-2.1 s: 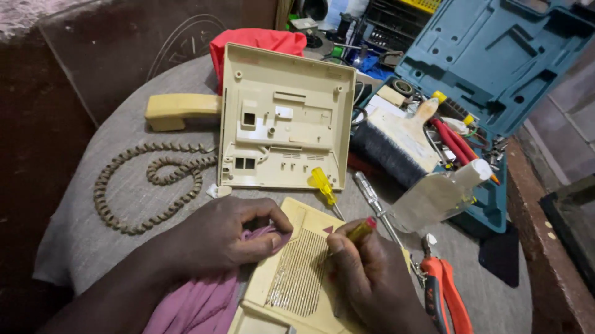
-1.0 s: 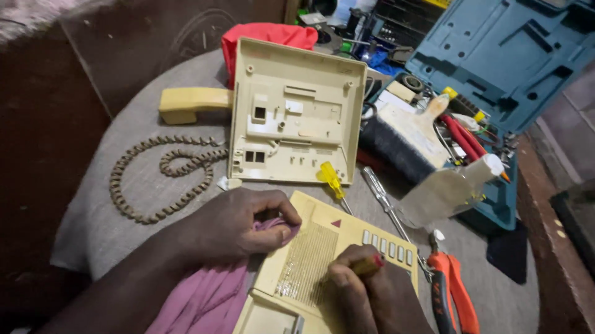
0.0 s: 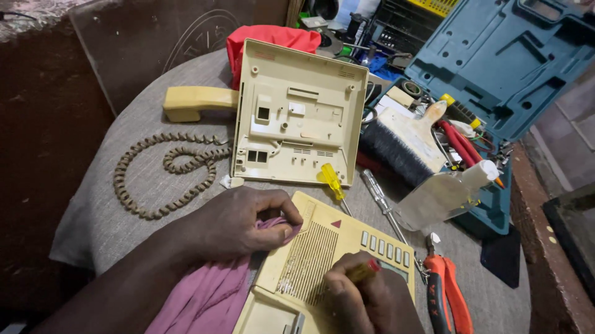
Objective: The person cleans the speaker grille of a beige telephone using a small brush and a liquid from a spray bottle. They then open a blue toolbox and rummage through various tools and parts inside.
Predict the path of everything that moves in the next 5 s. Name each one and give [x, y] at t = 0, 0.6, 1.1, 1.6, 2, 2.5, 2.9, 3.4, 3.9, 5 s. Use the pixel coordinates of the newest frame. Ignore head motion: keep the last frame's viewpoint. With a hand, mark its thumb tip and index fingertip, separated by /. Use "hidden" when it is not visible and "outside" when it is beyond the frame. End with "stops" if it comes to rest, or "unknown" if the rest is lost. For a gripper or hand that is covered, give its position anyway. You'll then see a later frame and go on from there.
small yellow screwdriver with red cap: [360, 273] [360, 269] [360, 267] [354, 253] [382, 238] [355, 249] [369, 252] [365, 254] [365, 261] [364, 200]
right hand: [333, 277]/[332, 291] [334, 277]/[331, 286] [333, 275]/[335, 286] [331, 264]/[330, 271] [363, 237]/[355, 253] [332, 259]/[331, 269] [348, 252]/[346, 256] [338, 253]/[339, 270] [344, 262]/[336, 273] [350, 202]/[340, 214]

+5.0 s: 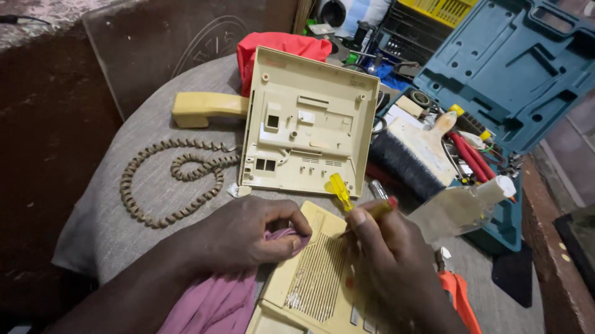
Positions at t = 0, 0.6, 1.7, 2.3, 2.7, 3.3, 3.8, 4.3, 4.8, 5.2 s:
small yellow screwdriver with red cap: [374, 212] [369, 195] [356, 194] [355, 195] [362, 197] [351, 205] [362, 203] [354, 207] [358, 206] [352, 205]
pink cloth: [214, 302] [219, 297] [240, 279] [238, 281] [236, 282] [231, 283] [226, 287] [223, 287] [224, 293] [220, 292]
right hand: [360, 214]/[349, 226] [358, 196]/[351, 204] [352, 188]/[350, 173] [347, 194]/[350, 177] [353, 197]/[356, 184] [341, 206]/[342, 192] [355, 204]/[356, 189] [346, 208]/[349, 188] [346, 210]/[354, 190] [343, 209]/[348, 186]

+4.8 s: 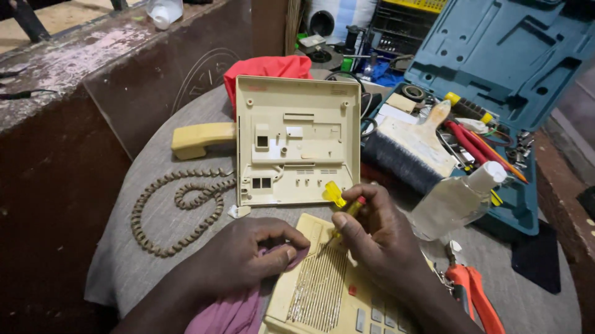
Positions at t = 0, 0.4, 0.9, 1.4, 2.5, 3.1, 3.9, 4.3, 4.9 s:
small yellow screwdriver with red cap: [350, 213] [344, 213] [337, 221] [333, 244] hidden [330, 245] [339, 235] [346, 223] [335, 240]
right hand: [338, 218]/[343, 198] [335, 218]/[338, 194] [327, 228]/[334, 203] [317, 254]/[327, 241] [323, 249]/[331, 231] [312, 257]/[322, 241] [321, 246]/[331, 229] [331, 228]/[340, 215] [317, 254]/[328, 231]

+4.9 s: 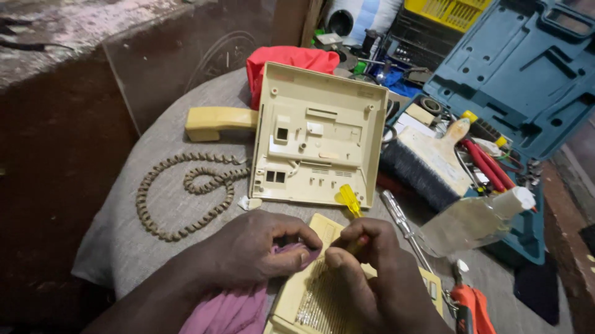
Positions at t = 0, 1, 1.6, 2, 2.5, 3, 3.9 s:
small yellow screwdriver with red cap: [354, 245] hidden [375, 217] [365, 219] [346, 240] [341, 259] hidden
pink cloth: [230, 311] [229, 312] [228, 315] [227, 314] [228, 312] [226, 316] [222, 320]
right hand: [335, 257]/[347, 235] [335, 253]/[353, 234] [372, 215]/[377, 198] [352, 225]/[358, 210] [326, 252]/[333, 232] [319, 275]/[330, 258] [328, 292]/[333, 292]

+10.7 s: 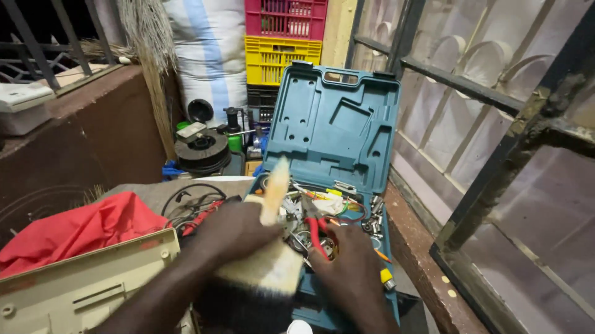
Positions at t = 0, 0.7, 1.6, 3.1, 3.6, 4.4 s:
wide paintbrush: [263, 252] [188, 207] [176, 208] stops
red-handled pliers: [317, 228] [350, 210] [269, 206] [191, 216] stops
stubby black tool with yellow ends: [386, 276] [386, 276] [386, 276] [387, 214] [405, 210] [391, 231]
yellow and black striped screwdriver: hidden [344, 285] [344, 285] [344, 285] [347, 276] [349, 299]
left hand: [288, 222]/[267, 236] [182, 185]/[179, 184] [264, 190]/[272, 197] [309, 257]/[316, 255] [301, 247]/[304, 248] [324, 265]/[335, 268]
right hand: [313, 250]/[325, 224] [342, 229]/[357, 207] [307, 236]/[316, 211] [377, 218]/[398, 207] [401, 216]/[414, 205] [390, 225]/[395, 219]

